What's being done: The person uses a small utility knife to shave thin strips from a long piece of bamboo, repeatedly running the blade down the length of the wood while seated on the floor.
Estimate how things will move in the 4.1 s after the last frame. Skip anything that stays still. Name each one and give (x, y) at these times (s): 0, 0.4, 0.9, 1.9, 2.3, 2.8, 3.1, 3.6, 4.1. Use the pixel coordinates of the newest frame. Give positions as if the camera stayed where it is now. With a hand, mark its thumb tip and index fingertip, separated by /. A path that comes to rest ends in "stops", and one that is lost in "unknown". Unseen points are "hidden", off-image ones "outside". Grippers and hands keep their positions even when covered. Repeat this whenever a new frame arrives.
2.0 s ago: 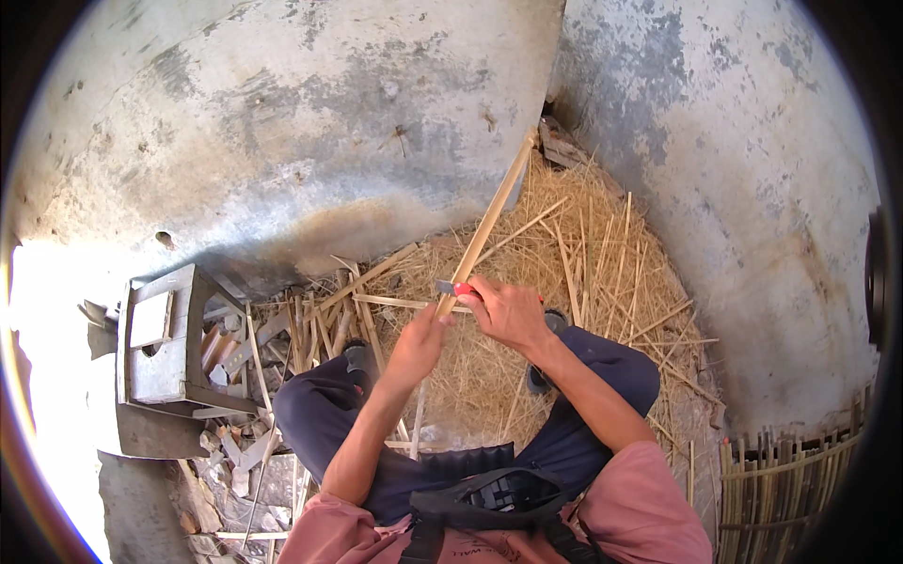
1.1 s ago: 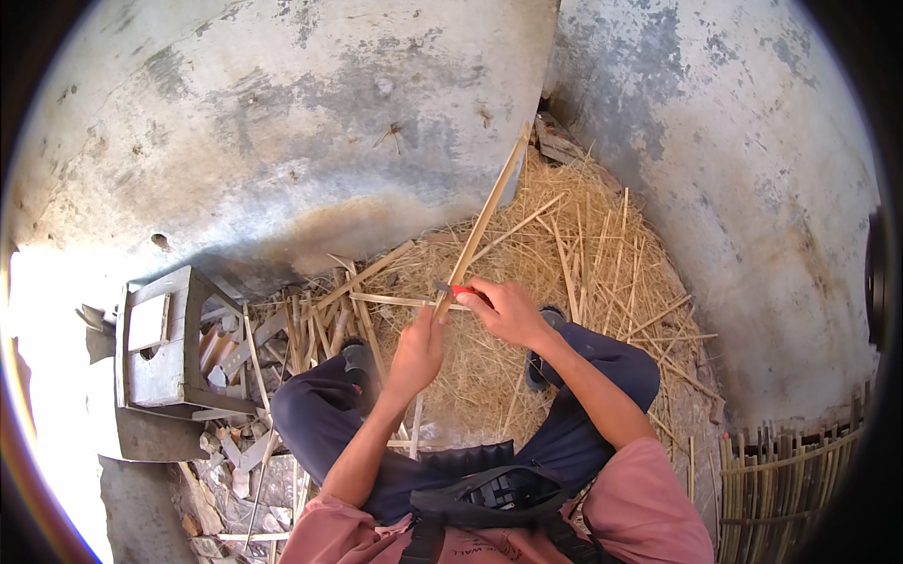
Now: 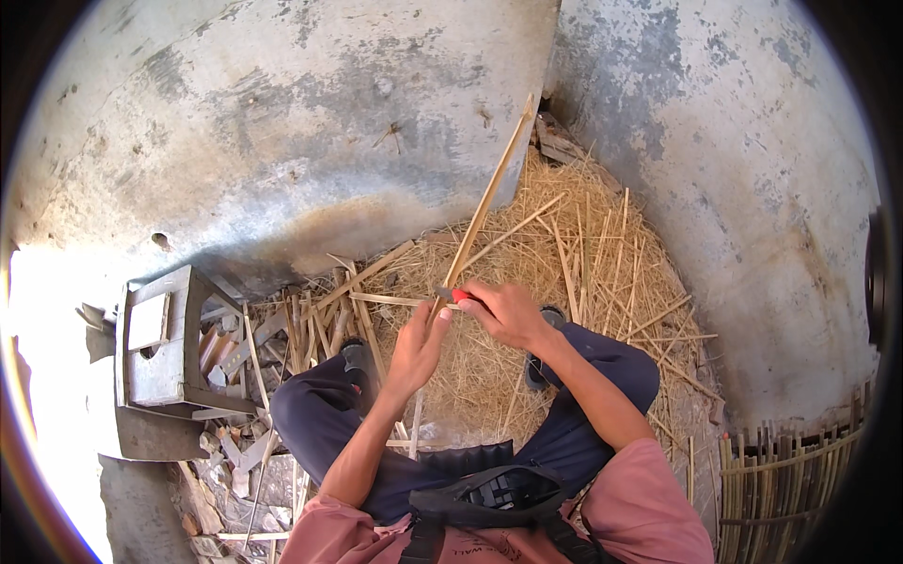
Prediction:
long bamboo strip: (473, 230) (472, 229) (482, 233) (490, 244) (495, 246) (499, 246) (490, 240) stops
red utility knife: (461, 296) (466, 289) (487, 286) (480, 297) (487, 292) (501, 287) (501, 278) (511, 270) (514, 275)
right hand: (462, 305)/(466, 298) (467, 297)/(468, 284) (472, 296)/(469, 287) (473, 302)/(476, 291) (478, 301)/(480, 290) (480, 295)/(485, 289) (474, 291)/(478, 277) (471, 287)/(476, 272) (485, 284)/(481, 272)

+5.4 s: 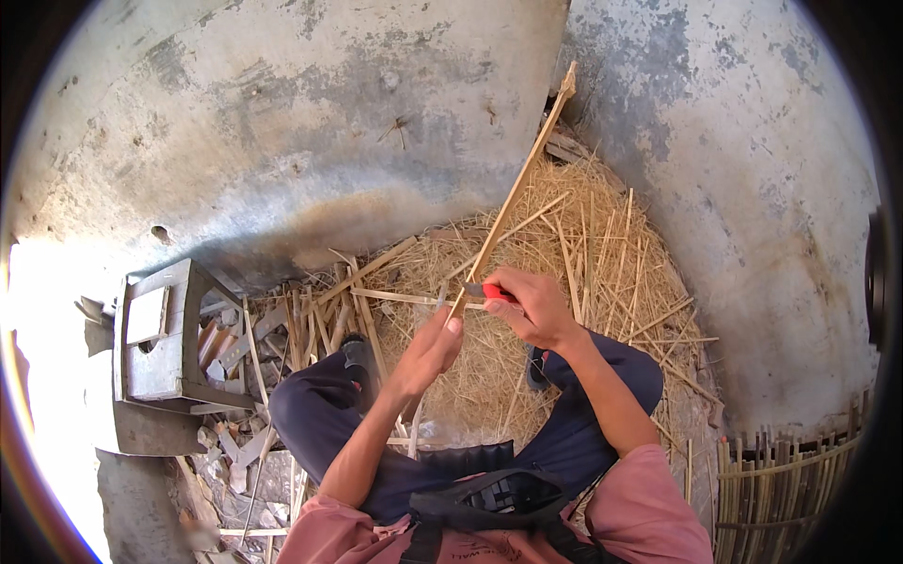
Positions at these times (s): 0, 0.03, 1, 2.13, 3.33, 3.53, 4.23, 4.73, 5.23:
long bamboo strip: (495, 228) (496, 228) (490, 234) (492, 266) (506, 259) (505, 256) (452, 242) (444, 241) (441, 241)
red utility knife: (494, 292) (495, 290) (488, 281) (533, 233) (550, 243) (547, 248) (466, 302) (459, 308) (457, 307)
left hand: (454, 313)/(459, 335) (453, 313)/(459, 336) (461, 321)/(464, 345) (462, 332)/(459, 353) (465, 334)/(470, 341) (459, 329)/(464, 327) (459, 328)/(446, 308) (456, 324)/(441, 309) (454, 322)/(438, 310)
right hand: (489, 299)/(490, 286) (490, 297)/(492, 284) (481, 295)/(493, 274) (533, 241)/(540, 228) (519, 243)/(516, 240) (516, 247)/(513, 241) (464, 313)/(468, 297) (457, 320)/(461, 302) (454, 323)/(459, 301)

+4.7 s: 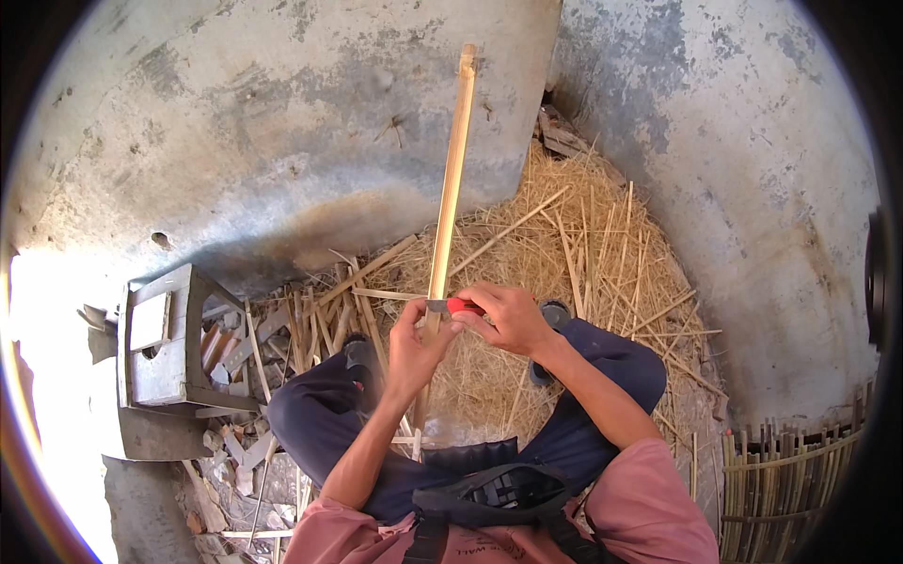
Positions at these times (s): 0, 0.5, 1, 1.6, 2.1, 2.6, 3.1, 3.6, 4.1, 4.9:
long bamboo strip: (443, 240) (440, 239) (444, 237) (444, 236) (442, 237) (443, 239) (444, 238) (460, 244) (474, 250) (505, 270)
red utility knife: (460, 306) (457, 306) (459, 304) (458, 308) (457, 307) (456, 305) (460, 298) (487, 264) (512, 245) (592, 186)
left hand: (458, 322)/(441, 307) (455, 320)/(439, 308) (454, 319)/(439, 309) (454, 320)/(441, 310) (452, 320)/(440, 309) (452, 319)/(439, 310) (453, 313)/(443, 311) (454, 316)/(450, 323) (456, 320)/(451, 333) (472, 337)/(463, 344)
right hand: (457, 318)/(461, 300) (455, 321)/(460, 299) (457, 317)/(462, 297) (457, 320)/(460, 302) (456, 320)/(459, 301) (450, 321)/(460, 301) (457, 311)/(463, 293) (482, 276)/(490, 262) (507, 253)/(514, 239) (582, 195)/(585, 190)

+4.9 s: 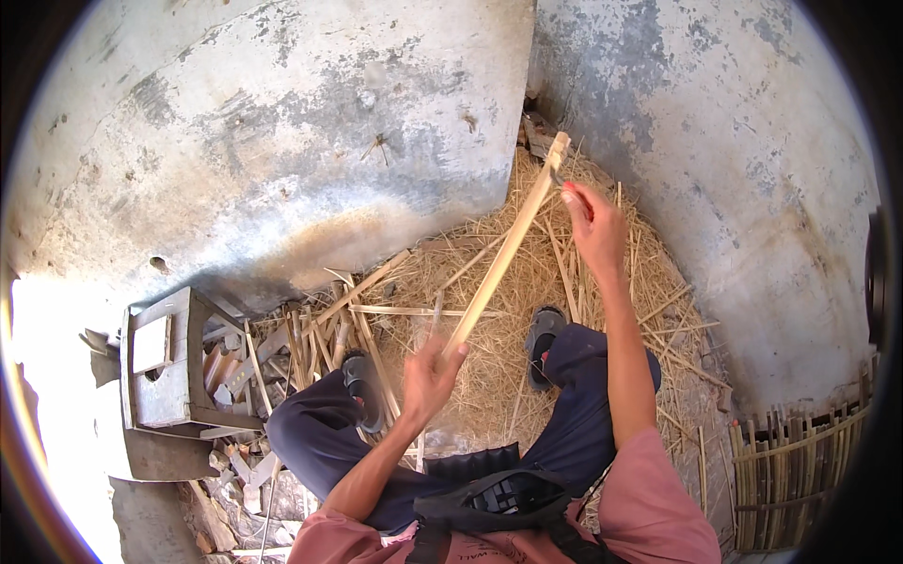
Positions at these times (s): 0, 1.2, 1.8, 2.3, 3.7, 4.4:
long bamboo strip: (491, 279) (481, 278) (468, 275) (476, 253) (448, 234) (443, 237)
red utility knife: (571, 190) (580, 222) (620, 221) (521, 256) (455, 318) (448, 322)
left hand: (463, 346)/(455, 353) (460, 340)/(451, 351) (445, 333)/(442, 338) (455, 340)/(457, 333) (453, 337)/(455, 332) (454, 336)/(449, 342)
right hand: (562, 199)/(565, 194) (593, 195)/(564, 203) (638, 195)/(623, 183) (491, 259)/(490, 247) (453, 332)/(455, 313) (452, 334)/(449, 313)

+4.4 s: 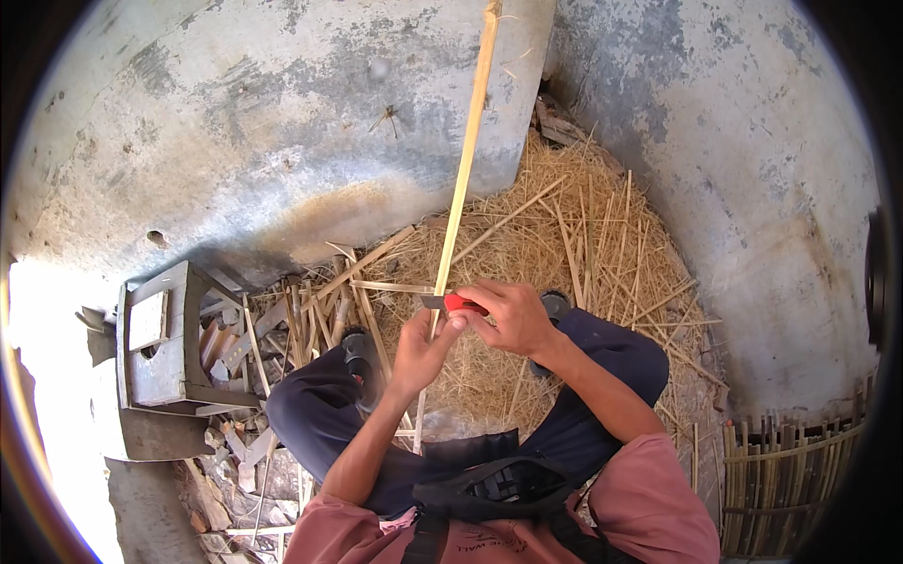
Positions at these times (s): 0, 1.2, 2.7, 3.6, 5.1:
long bamboo strip: (456, 214) (462, 215) (496, 226) (515, 279) (433, 274)
red utility knife: (457, 303) (475, 286) (533, 226) (610, 172) (572, 212)
left hand: (463, 318)/(456, 324) (453, 312)/(452, 316) (461, 325)/(456, 344) (462, 373)/(451, 392) (435, 287)/(440, 301)
right hand: (461, 316)/(459, 294) (472, 298)/(478, 281) (524, 234)/(531, 222) (600, 175)/(602, 171) (551, 211)/(545, 205)

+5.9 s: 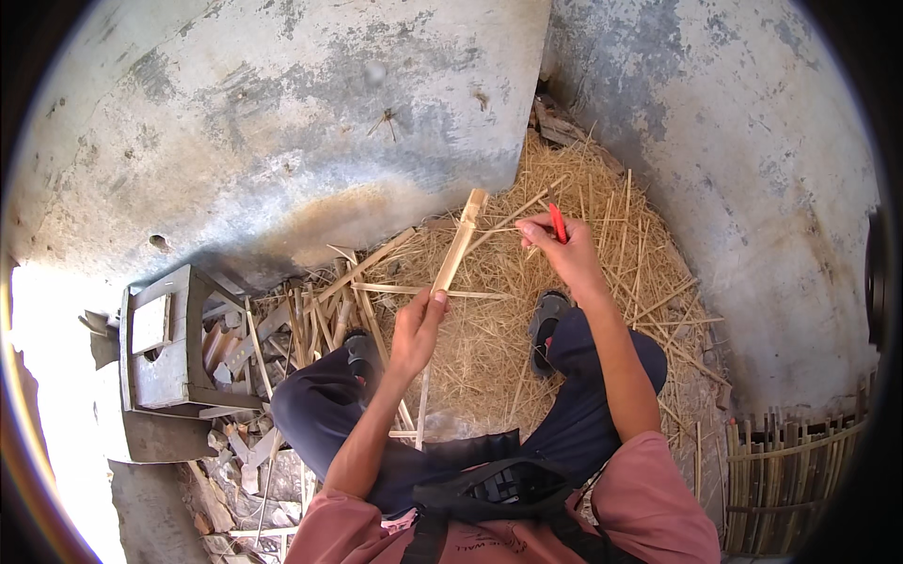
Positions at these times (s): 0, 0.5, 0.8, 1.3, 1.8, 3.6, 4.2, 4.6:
long bamboo strip: (442, 282) (433, 276) (444, 275) (471, 288) (456, 265) (452, 259) (457, 255) (458, 251)
red utility knife: (557, 223) (608, 214) (477, 277) (535, 240) (478, 273) (460, 291) (470, 278) (472, 266)
left hand: (438, 293)/(443, 309) (431, 289)/(436, 301) (443, 295)/(448, 290) (466, 314)/(465, 313) (440, 292)/(447, 306) (468, 308)/(451, 302) (470, 307)/(445, 318) (470, 307)/(442, 318)
right hand: (524, 229)/(519, 228) (578, 204)/(584, 193) (464, 289)/(478, 264) (495, 247)/(495, 249) (474, 286)/(483, 270) (463, 302)/(466, 286) (469, 288)/(473, 272) (472, 277)/(478, 263)

